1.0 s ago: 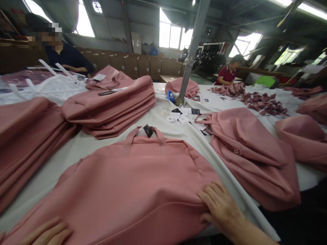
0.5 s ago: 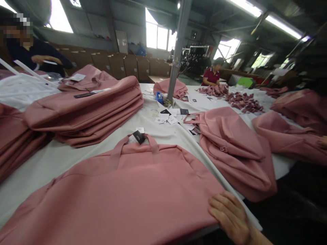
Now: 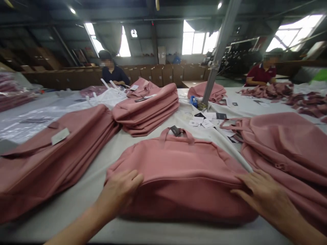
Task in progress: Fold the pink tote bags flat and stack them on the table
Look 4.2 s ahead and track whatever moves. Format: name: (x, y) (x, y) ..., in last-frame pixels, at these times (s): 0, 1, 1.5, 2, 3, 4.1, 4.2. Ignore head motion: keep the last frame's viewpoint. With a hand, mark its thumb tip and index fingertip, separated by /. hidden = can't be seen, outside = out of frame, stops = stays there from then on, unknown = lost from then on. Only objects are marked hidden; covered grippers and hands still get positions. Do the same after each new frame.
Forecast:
pink tote bag: (179, 177) (188, 175) (188, 183) (185, 176) (178, 174) (193, 171) (193, 170)
right hand: (234, 188)/(235, 179) (195, 206)/(186, 198) (191, 200)/(184, 191) (194, 197)/(188, 191) (238, 237)/(234, 220) (246, 169)/(240, 171) unknown

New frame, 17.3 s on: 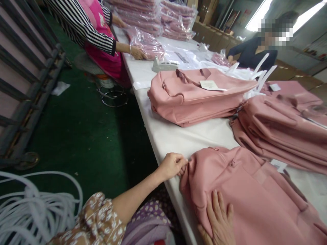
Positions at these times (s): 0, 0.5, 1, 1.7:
left hand: (185, 157)/(184, 166) (198, 168)/(191, 181) (183, 155)/(184, 173) (187, 177)/(188, 156)

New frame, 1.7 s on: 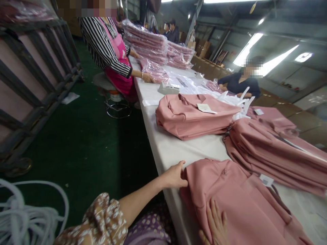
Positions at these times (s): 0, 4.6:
pink tote bag: (245, 211) (253, 229)
left hand: (187, 183)/(187, 165) (204, 213)/(217, 194)
right hand: (200, 227)/(208, 206) (221, 241)/(228, 221)

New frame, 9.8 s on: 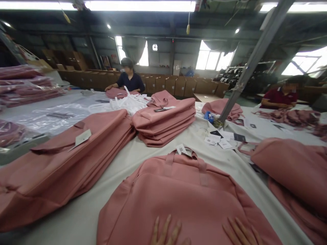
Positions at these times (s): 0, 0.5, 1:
pink tote bag: hidden (179, 194) (180, 179)

